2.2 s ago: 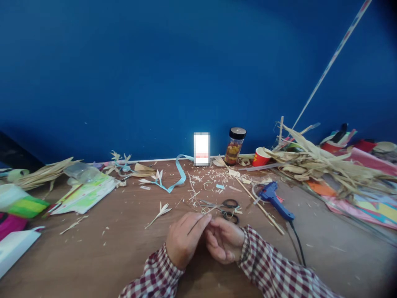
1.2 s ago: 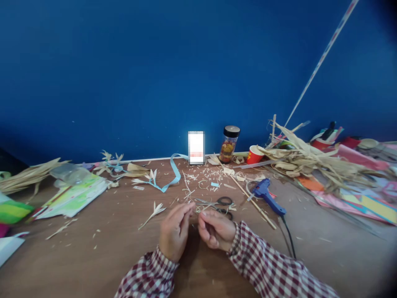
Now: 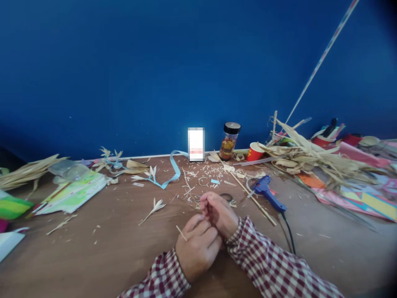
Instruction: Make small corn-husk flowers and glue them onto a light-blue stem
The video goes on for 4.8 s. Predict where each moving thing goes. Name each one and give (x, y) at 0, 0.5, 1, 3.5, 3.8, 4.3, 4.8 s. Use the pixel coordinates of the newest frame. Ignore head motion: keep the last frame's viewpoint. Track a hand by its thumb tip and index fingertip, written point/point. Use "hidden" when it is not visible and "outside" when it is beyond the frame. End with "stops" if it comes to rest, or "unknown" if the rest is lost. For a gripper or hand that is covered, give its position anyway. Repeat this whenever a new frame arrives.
short thin husk strip: (181, 233) hidden hidden (166, 228) stops
right hand: (207, 198)/(202, 201) (192, 243)/(192, 241) (193, 235)/(185, 247) (196, 249)/(190, 251) (201, 259)/(199, 246) unknown

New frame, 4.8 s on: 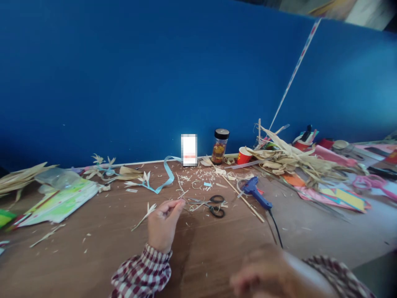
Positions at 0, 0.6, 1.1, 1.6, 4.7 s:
left hand: (183, 204)/(184, 202) (195, 214)/(203, 210) (190, 215)/(190, 201) (198, 221)/(202, 211) (203, 224)/(206, 215)
right hand: (246, 271)/(233, 270) (201, 217)/(199, 220) (213, 171)/(209, 163) (213, 171)/(209, 163) unknown

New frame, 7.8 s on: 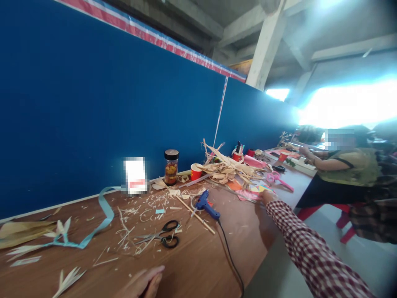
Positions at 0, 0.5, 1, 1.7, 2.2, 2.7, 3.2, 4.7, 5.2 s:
small light-blue ribbon piece: (159, 211) (159, 211) (159, 211) (159, 211) (159, 211) (159, 211) (159, 211) (159, 211) (152, 217)
turquoise paper square: hidden (261, 179) (230, 177) (117, 247) (124, 247) (125, 245) (126, 244) (220, 198) (220, 198)
right hand: (257, 192)/(256, 188) (269, 183)/(269, 184) (227, 186)/(227, 185) (124, 237)/(126, 237) (130, 226)/(131, 226) (127, 233)/(130, 233) (128, 231)/(131, 231) unknown

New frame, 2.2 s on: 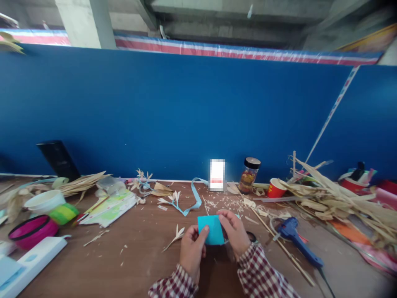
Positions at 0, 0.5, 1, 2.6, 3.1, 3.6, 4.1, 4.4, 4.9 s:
corn-husk flower with thin stem: (176, 237) (176, 237) (176, 237) (176, 237) (176, 237) (177, 236) (211, 217) (214, 221) (212, 226)
small light-blue ribbon piece: (237, 215) (237, 215) (237, 215) (237, 215) (232, 217) (227, 220) (221, 224) (217, 229) (217, 232)
turquoise paper square: (211, 230) (212, 229) (212, 229) (323, 237) stops
left hand: (208, 225)/(205, 232) (207, 226)/(209, 226) (206, 227)/(206, 222) (236, 266)/(241, 257) (203, 291)/(213, 281) (171, 244)/(172, 247) (214, 230)/(209, 224) (217, 235)/(213, 225) (215, 235)/(214, 231)

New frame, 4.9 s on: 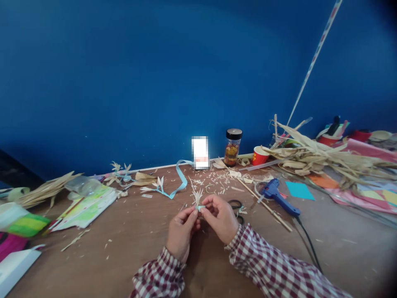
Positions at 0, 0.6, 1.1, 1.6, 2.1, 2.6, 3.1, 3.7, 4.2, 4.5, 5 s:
right hand: (203, 209)/(203, 206) (201, 210)/(200, 210) (202, 213)/(200, 209) (204, 210)/(200, 208) (201, 210)/(201, 214) (202, 210)/(201, 214) (200, 211)/(199, 214) (200, 212)/(200, 213) (201, 209)/(203, 214) stops

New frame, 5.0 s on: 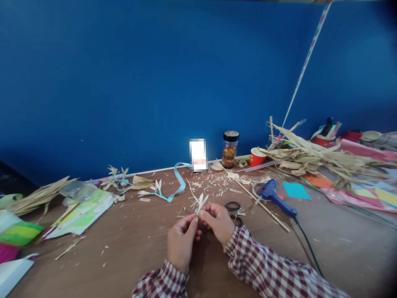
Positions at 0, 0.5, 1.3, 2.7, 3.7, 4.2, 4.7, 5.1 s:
corn-husk flower with thin stem: (201, 204) (201, 205) (201, 206) (200, 206) (176, 198) (180, 199) (183, 201) (185, 201)
small light-blue ribbon piece: (198, 212) (198, 212) (198, 214) (197, 214) hidden hidden (219, 199) (214, 186)
left hand: (198, 218)/(199, 214) (198, 219)/(197, 213) (197, 221)/(198, 214) (197, 220)/(198, 214) (179, 209)/(181, 205) (183, 211)/(184, 207) (185, 211)/(187, 208) (186, 212)/(187, 208)
right hand: (199, 211)/(201, 215) (199, 212)/(200, 215) (199, 213)/(200, 216) (199, 212)/(199, 216) (208, 197)/(202, 194) (214, 190)/(205, 186) (221, 190)/(214, 184) (217, 183)/(211, 180)

